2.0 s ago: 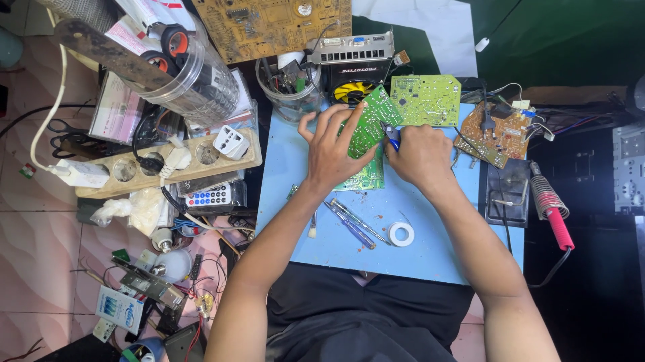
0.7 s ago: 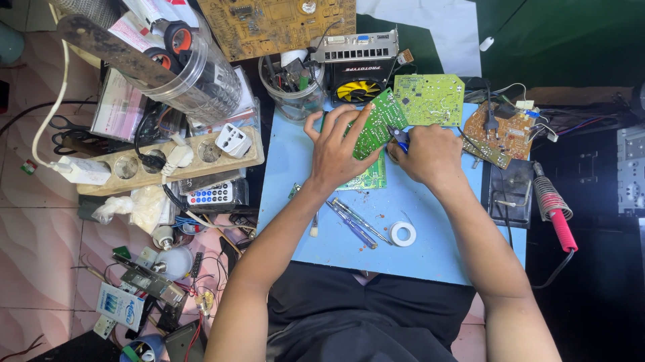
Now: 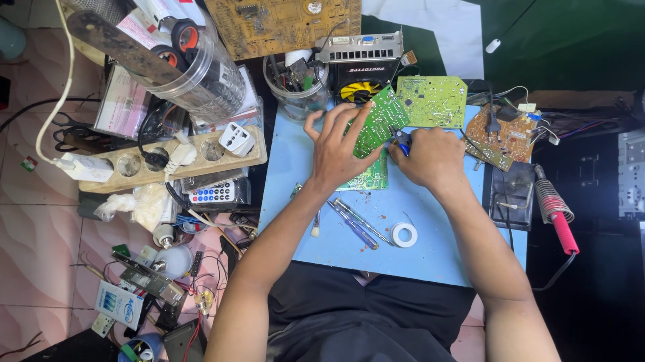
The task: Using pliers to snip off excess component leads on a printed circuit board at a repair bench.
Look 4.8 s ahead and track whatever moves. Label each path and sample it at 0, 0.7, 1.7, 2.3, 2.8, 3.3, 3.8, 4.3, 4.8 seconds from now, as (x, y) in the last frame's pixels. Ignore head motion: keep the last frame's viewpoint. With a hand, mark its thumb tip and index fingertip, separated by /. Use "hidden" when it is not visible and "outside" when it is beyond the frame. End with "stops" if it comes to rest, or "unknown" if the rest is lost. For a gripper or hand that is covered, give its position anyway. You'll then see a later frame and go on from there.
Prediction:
blue-handled cutting pliers: (402, 142) (401, 142) (412, 139) (407, 136) (408, 136) (414, 134) (410, 136) (416, 133) (440, 120)
left hand: (381, 140)/(370, 104) (381, 141)/(369, 106) (383, 139)/(364, 103) (378, 133)/(358, 100) (377, 133)/(357, 99) (378, 133)/(356, 99) (378, 134)/(358, 100) (379, 136)/(357, 99) (390, 152)/(375, 108)
right hand: (397, 150)/(416, 147) (404, 152)/(418, 145) (409, 153)/(425, 137) (407, 147)/(422, 141) (406, 143)/(422, 142) (406, 139)/(426, 137) (408, 144)/(425, 140) (403, 135)/(422, 145) (407, 121)/(412, 120)

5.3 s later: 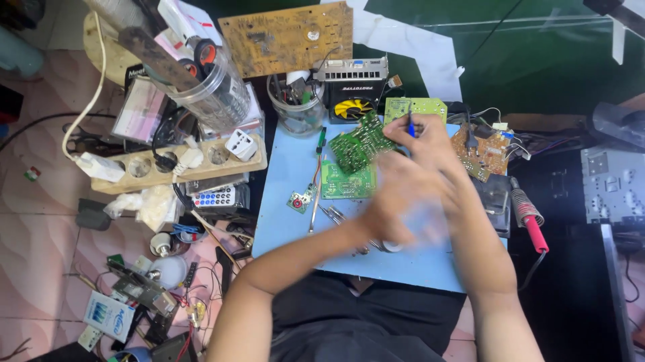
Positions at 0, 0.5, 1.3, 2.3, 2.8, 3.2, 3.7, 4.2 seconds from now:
green and tan circuit board: (364, 143) (355, 146) (361, 146) (364, 145) (363, 144) (372, 135) (399, 128) (396, 133)
blue-handled cutting pliers: (411, 128) (407, 128) (415, 125) (421, 124) (420, 124) (428, 123) (446, 120) (448, 123)
left hand: (429, 242)/(442, 201) (534, 360)/(562, 356) (505, 358)/outside outside/(527, 361) (497, 309)/(511, 297) (379, 151)/(371, 106) (393, 155)/(393, 101) (403, 149)/(398, 102)
right hand: (386, 132)/(388, 131) (381, 132)/(381, 134) (389, 130)/(389, 131) (395, 128)/(396, 127) (394, 129)/(395, 128) (401, 124)/(402, 122) (418, 118)/(418, 116) (420, 118)/(421, 116)

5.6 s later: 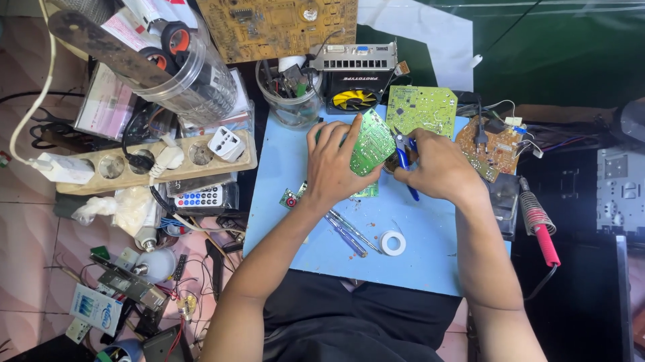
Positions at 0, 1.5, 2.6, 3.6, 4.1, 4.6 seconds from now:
blue-handled cutting pliers: (403, 152) (402, 156) (398, 157) (387, 152) stops
right hand: (394, 173)/(413, 148) (409, 174)/(411, 151) (394, 177)/(402, 148) (392, 167)/(394, 143) (400, 168)/(395, 143) (401, 167)/(392, 145)

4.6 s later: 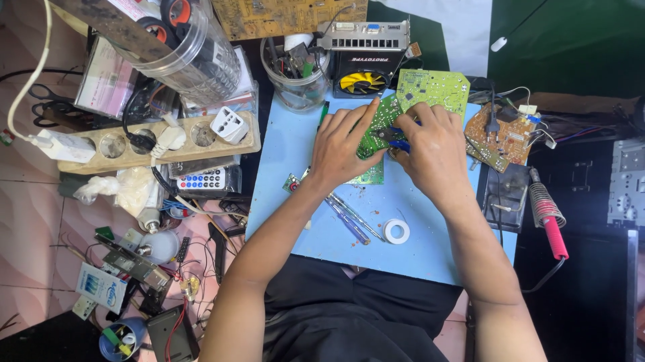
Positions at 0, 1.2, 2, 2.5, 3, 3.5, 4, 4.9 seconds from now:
green and tan circuit board: (378, 128) (364, 116) (360, 120) (367, 125) (368, 128) (372, 131) (371, 137) (376, 144)
blue-handled cutting pliers: (398, 139) (420, 116) (411, 155) (406, 133) (406, 135) (408, 135) (416, 142) (420, 149)
left hand: (384, 144)/(380, 100) (377, 138)/(363, 92) (336, 112)/(369, 101) (360, 127)/(378, 115) (361, 129)/(379, 118) (370, 135)/(383, 118) (369, 139)/(384, 132) (375, 132)/(379, 158)
right hand: (407, 153)/(399, 130) (403, 133)/(418, 99) (405, 167)/(402, 145) (400, 147)/(405, 116) (400, 148)/(405, 120) (402, 147)/(405, 121) (402, 147)/(408, 127) (409, 155)/(413, 133)

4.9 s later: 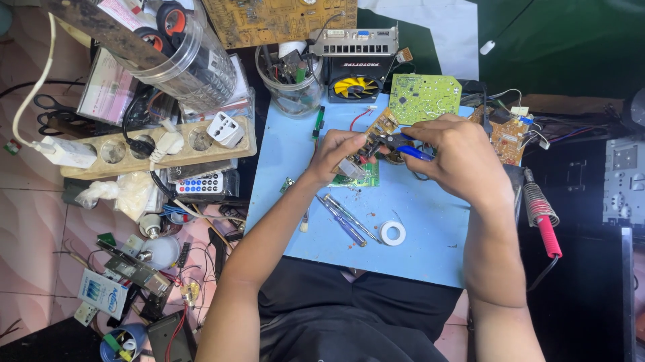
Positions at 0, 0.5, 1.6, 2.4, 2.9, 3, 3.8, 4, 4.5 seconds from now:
green and tan circuit board: (369, 144) (364, 133) (366, 137) (366, 138) (366, 139) (367, 139) (361, 133) (362, 134) (374, 151)
blue-handled cutting pliers: (412, 148) (399, 140) (404, 140) (403, 140) (402, 140) (403, 141) (389, 141) (392, 142) (415, 152)
left hand: (367, 132)/(373, 158) (364, 125)/(371, 151) (367, 132)/(382, 145) (366, 135)/(379, 123) (366, 139)/(377, 122) (365, 139)/(378, 121) (358, 133)/(371, 117) (358, 133)/(371, 121) (373, 154)/(386, 138)
right hand: (401, 154)/(405, 133) (392, 148)/(398, 126) (400, 150)/(403, 128) (397, 148)/(403, 125) (398, 150)/(401, 128) (400, 149)/(401, 127) (385, 146)/(392, 128) (387, 146)/(393, 127) (413, 159)/(411, 138)

